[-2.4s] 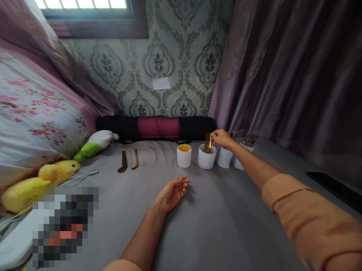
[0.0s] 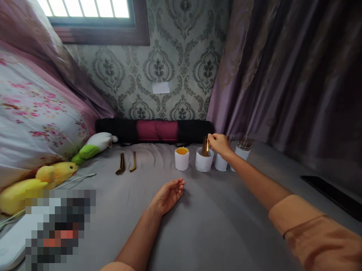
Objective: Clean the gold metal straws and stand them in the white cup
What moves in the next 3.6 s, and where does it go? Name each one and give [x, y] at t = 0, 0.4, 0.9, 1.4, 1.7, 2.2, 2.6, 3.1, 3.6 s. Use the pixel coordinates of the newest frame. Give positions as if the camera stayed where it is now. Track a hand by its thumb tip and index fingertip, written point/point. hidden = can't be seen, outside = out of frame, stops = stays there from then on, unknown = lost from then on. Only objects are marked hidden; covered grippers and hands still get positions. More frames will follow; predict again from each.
left hand: [180, 182]/[182, 180] [178, 181]/[180, 179] [174, 179]/[175, 176] [165, 176]/[166, 173] [163, 174]/[163, 171] [155, 171]/[154, 170] [145, 168]/[144, 168] [133, 168]/[134, 167] [136, 166]/[135, 167]
right hand: [209, 135]/[207, 141] [196, 154]/[194, 162] [187, 168]/[185, 175] [187, 172]/[185, 179] stops

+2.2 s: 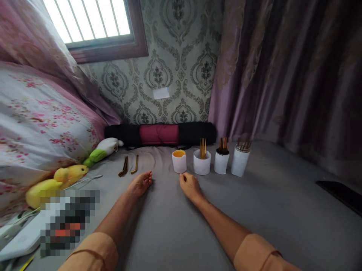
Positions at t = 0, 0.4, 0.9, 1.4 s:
left hand: [152, 173]/[151, 172] [143, 170]/[142, 170] [133, 170]/[134, 169] [137, 169]/[136, 169]

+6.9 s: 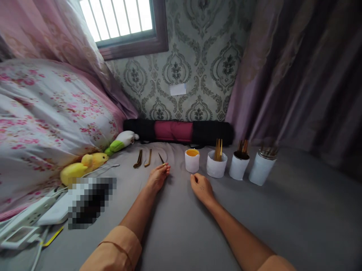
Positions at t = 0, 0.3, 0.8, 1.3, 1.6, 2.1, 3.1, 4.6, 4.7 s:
gold metal straw: [162, 160] [166, 161] [174, 163] [186, 162] [189, 161] [190, 166] [193, 167] [195, 177] [196, 176]
left hand: [167, 167]/[168, 164] [173, 170]/[173, 167] [178, 180]/[182, 176] [182, 186]/[189, 183] [183, 188]/[190, 187] [186, 190]/[192, 188] [188, 192]/[190, 186] [187, 195]/[190, 188] [188, 196]/[191, 189]
right hand: [193, 175]/[192, 182] [191, 175]/[191, 182] [189, 172]/[187, 177] [186, 170]/[185, 173] [186, 169]/[186, 171] [186, 171]/[187, 174] [190, 171]/[191, 176] [205, 159]/[202, 161] [209, 156]/[205, 159]

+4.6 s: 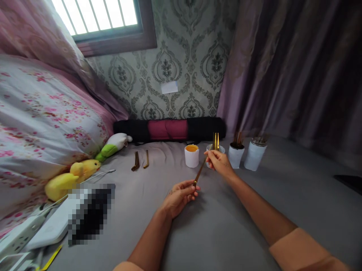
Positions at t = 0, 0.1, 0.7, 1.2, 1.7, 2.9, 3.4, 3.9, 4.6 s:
gold metal straw: [200, 170] [202, 169] [207, 168] [210, 170] [211, 169] [239, 142] [238, 136] [236, 134] [218, 137]
left hand: [196, 188]/[197, 182] [196, 189]/[197, 182] [197, 191]/[198, 185] [198, 193]/[200, 187] [196, 189]/[197, 185] [184, 180]/[186, 177] stops
right hand: [208, 152]/[204, 155] [212, 149]/[207, 152] [218, 148]/[216, 151] [221, 151]/[222, 155] [224, 149]/[225, 154] [258, 125]/[257, 131] [257, 115]/[254, 122] [237, 116]/[235, 120] [221, 121]/[220, 124]

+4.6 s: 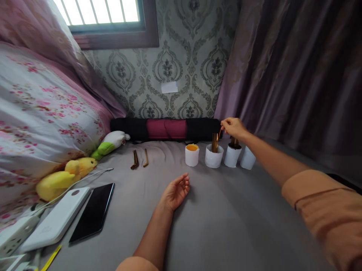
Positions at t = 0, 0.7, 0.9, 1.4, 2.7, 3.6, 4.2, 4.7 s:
gold metal straw: [218, 137] [215, 141] [214, 142] [213, 143] [212, 143] [214, 143] hidden hidden
right hand: [222, 122]/[220, 125] [213, 128]/[212, 131] [212, 129]/[211, 133] [210, 132]/[210, 135] [212, 134]/[211, 133] [213, 133]/[213, 131] [218, 129]/[217, 129] [224, 129]/[221, 129]

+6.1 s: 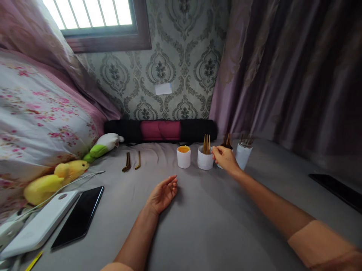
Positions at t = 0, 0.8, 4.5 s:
left hand: [172, 179]/[175, 176] [172, 178]/[175, 176] [140, 167]/[140, 166]
right hand: [213, 147]/[211, 153] [189, 168]/[189, 175] [190, 170]/[190, 177]

